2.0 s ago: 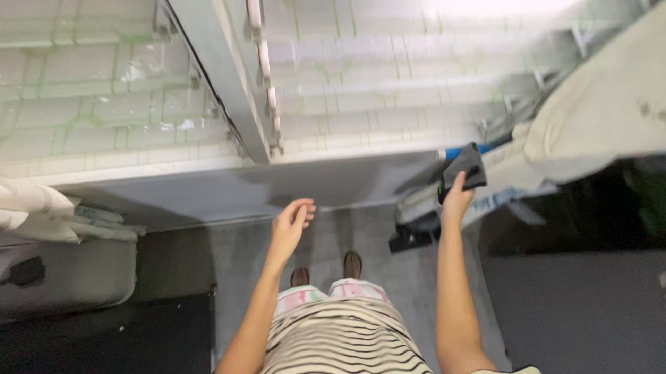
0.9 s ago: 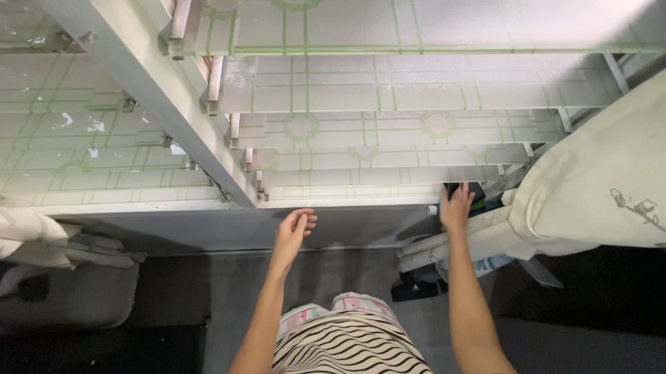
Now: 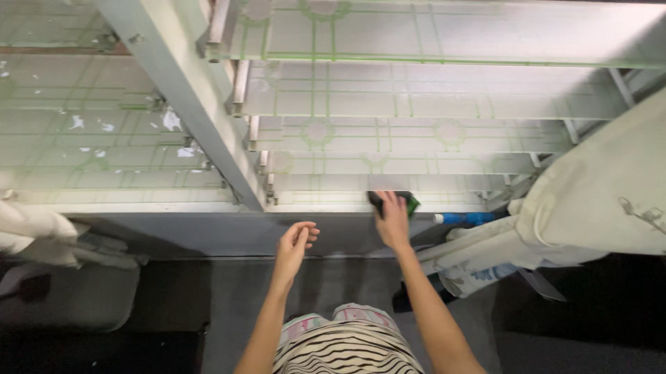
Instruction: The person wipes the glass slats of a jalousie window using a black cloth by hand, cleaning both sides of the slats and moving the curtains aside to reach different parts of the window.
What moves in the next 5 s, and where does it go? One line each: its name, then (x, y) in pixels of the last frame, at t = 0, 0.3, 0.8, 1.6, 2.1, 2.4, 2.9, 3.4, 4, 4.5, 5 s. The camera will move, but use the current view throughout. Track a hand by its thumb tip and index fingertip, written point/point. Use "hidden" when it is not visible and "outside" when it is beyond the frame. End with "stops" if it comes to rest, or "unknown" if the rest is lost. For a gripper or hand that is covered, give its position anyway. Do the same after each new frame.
black cloth with green patch: (393, 203) (461, 238) (323, 189) (485, 186) (307, 184) (430, 188) (493, 193) (299, 167) (525, 169) (305, 163) (434, 171)
left hand: (306, 228)/(315, 225) (316, 215)/(325, 213) (271, 229)/(281, 226) (326, 214)/(334, 212) (270, 236)/(280, 232) (290, 227)/(301, 224) (309, 214)/(319, 212) (251, 234)/(262, 228) (311, 195)/(321, 192) (260, 222)/(271, 217) (283, 219)/(295, 217)
right hand: (374, 209)/(380, 191) (481, 239)/(470, 230) (297, 192)/(306, 178) (455, 170)/(472, 160) (287, 189)/(291, 180) (401, 182)/(413, 176) (483, 198)/(473, 199) (269, 177)/(275, 161) (495, 155)/(514, 155) (277, 173)/(287, 156) (406, 171)/(421, 158)

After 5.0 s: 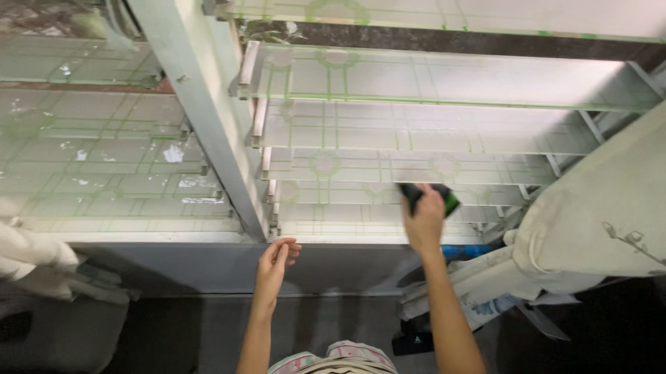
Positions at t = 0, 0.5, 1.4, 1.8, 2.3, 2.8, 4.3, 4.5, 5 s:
black cloth with green patch: (430, 197) (503, 200) (519, 173) (471, 175) (322, 168) (502, 211) (492, 136) (341, 123) (439, 132)
left hand: (284, 244)/(296, 242) (298, 217)/(311, 214) (318, 207)/(330, 205) (296, 225)/(308, 222) (266, 231)/(279, 226) (304, 201)/(318, 197) (288, 185)/(303, 181) (257, 195)/(272, 188) (285, 198)/(302, 194)
right hand: (403, 197)/(418, 185) (490, 207)/(498, 204) (483, 160)/(498, 162) (432, 158)/(447, 168) (298, 189)/(302, 173) (529, 223)/(523, 205) (455, 119)/(476, 122) (298, 123)/(314, 111) (411, 133)/(420, 113)

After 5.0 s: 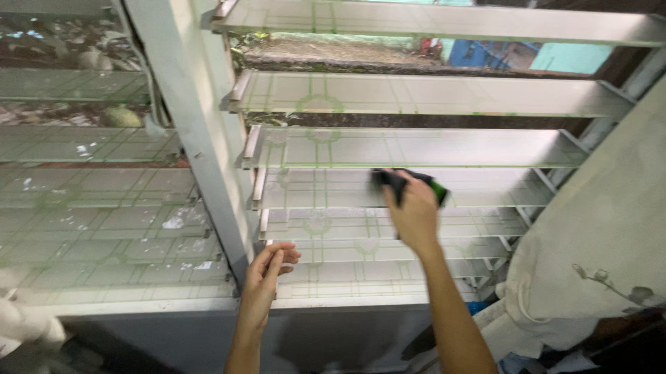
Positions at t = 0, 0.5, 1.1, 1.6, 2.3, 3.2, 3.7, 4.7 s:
black cloth with green patch: (410, 187) (544, 191) (313, 140) (556, 142) (338, 147) (336, 86) (470, 86) (355, 90)
left hand: (281, 252)/(296, 248) (302, 231)/(316, 227) (261, 210)/(272, 203) (316, 198)/(329, 193) (250, 215)/(263, 207) (257, 155)/(266, 132) (297, 153)/(312, 132) (299, 173)/(307, 152)
right hand: (387, 189)/(393, 172) (544, 200)/(522, 201) (277, 148)/(304, 161) (532, 133)/(546, 157) (314, 153)/(329, 164) (282, 86)/(303, 96) (455, 85)/(465, 99) (320, 92)/(352, 118)

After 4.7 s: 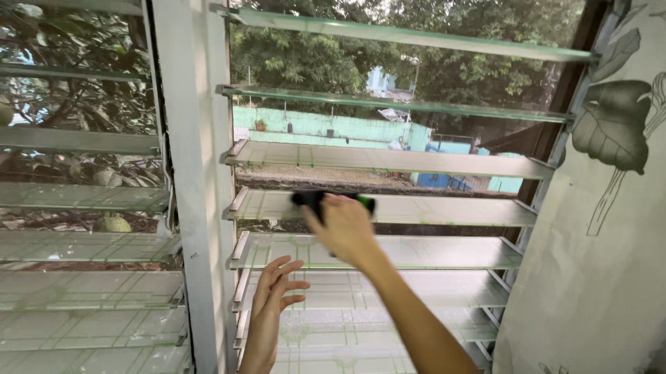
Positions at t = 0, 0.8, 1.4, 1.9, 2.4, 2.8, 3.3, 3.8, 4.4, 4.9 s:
black cloth with green patch: (333, 205) (443, 167) (358, 150) (518, 164) (342, 157) (490, 169) (341, 367) outside outside outside
left hand: (281, 276)/(289, 257) (263, 241)/(267, 218) (250, 202)/(258, 183) (289, 195)/(300, 177) (260, 238)/(270, 212) (238, 292)/(248, 259) outside outside outside outside
right hand: (304, 206)/(330, 227) (427, 157)/(425, 172) (339, 150)/(363, 176) (498, 159)/(510, 185) (312, 173)/(328, 161) (461, 172)/(474, 180) (367, 358)/(350, 344) outside outside outside

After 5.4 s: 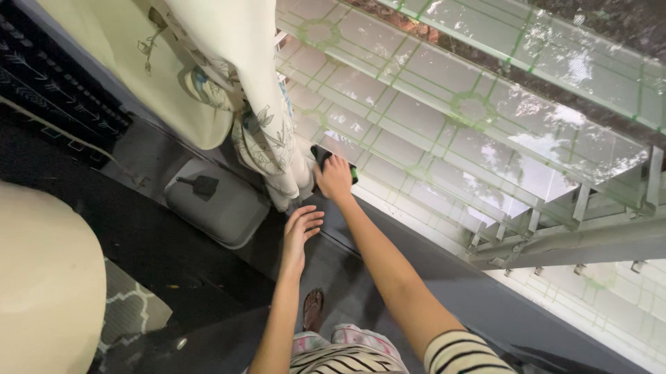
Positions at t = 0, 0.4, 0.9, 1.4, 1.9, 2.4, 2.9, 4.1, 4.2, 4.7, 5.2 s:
black cloth with green patch: (334, 164) (446, 232) (489, 253) (335, 143) (400, 174) (434, 201) (324, 128) (380, 134) (346, 110) (378, 122) (501, 203)
knotted cream floral curtain: (239, 104) (239, 104) (239, 104) (235, 95) (228, 92) (228, 92) (242, 91) (242, 79) (244, 76) (237, 77) (237, 77)
left hand: (305, 215)/(314, 208) (335, 214)/(346, 206) (330, 183)/(339, 175) (291, 178)/(283, 167) (327, 179)/(325, 166) (315, 177)/(317, 166) (294, 181)/(295, 170) (291, 138)/(292, 122) (289, 137)/(295, 128) (304, 151)/(311, 138) (326, 153)/(325, 137)
right hand: (315, 164)/(325, 160) (429, 225)/(447, 218) (473, 261)/(482, 255) (309, 141)/(323, 135) (375, 168)/(388, 171) (408, 184)/(422, 190) (299, 129)/(310, 129) (351, 130)/(365, 125) (317, 111)/(331, 104) (351, 124)/(367, 127) (470, 184)/(491, 182)

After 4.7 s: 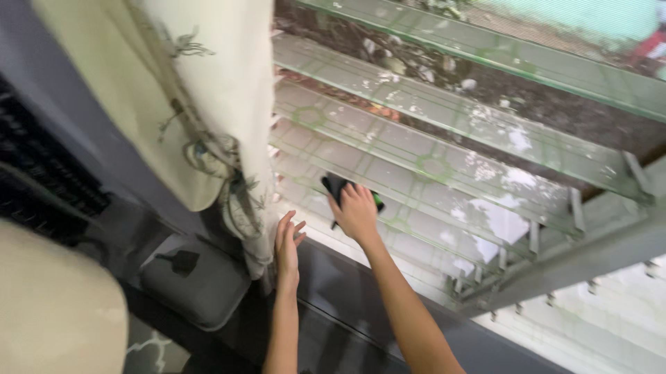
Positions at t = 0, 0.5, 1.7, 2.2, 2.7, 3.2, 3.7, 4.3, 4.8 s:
black cloth with green patch: (352, 194) (465, 257) (490, 281) (419, 196) (306, 136) (484, 225) (356, 170) (404, 188) (547, 222)
knotted cream floral curtain: (227, 164) (227, 164) (227, 164) (236, 159) (227, 148) (217, 159) (226, 160) (220, 150) (220, 150)
left hand: (289, 223)/(294, 212) (309, 224)/(307, 210) (343, 216)/(356, 211) (306, 190)/(294, 170) (291, 193)/(277, 172) (339, 215)/(333, 196) (307, 223)/(298, 203) (333, 219)/(329, 201) (338, 171)/(342, 151)
right hand: (330, 198)/(343, 199) (437, 242)/(454, 239) (499, 290)/(503, 279) (387, 193)/(400, 192) (278, 140)/(291, 130) (452, 217)/(467, 219) (325, 170)/(342, 167) (384, 198)/(396, 185) (521, 238)/(543, 229)

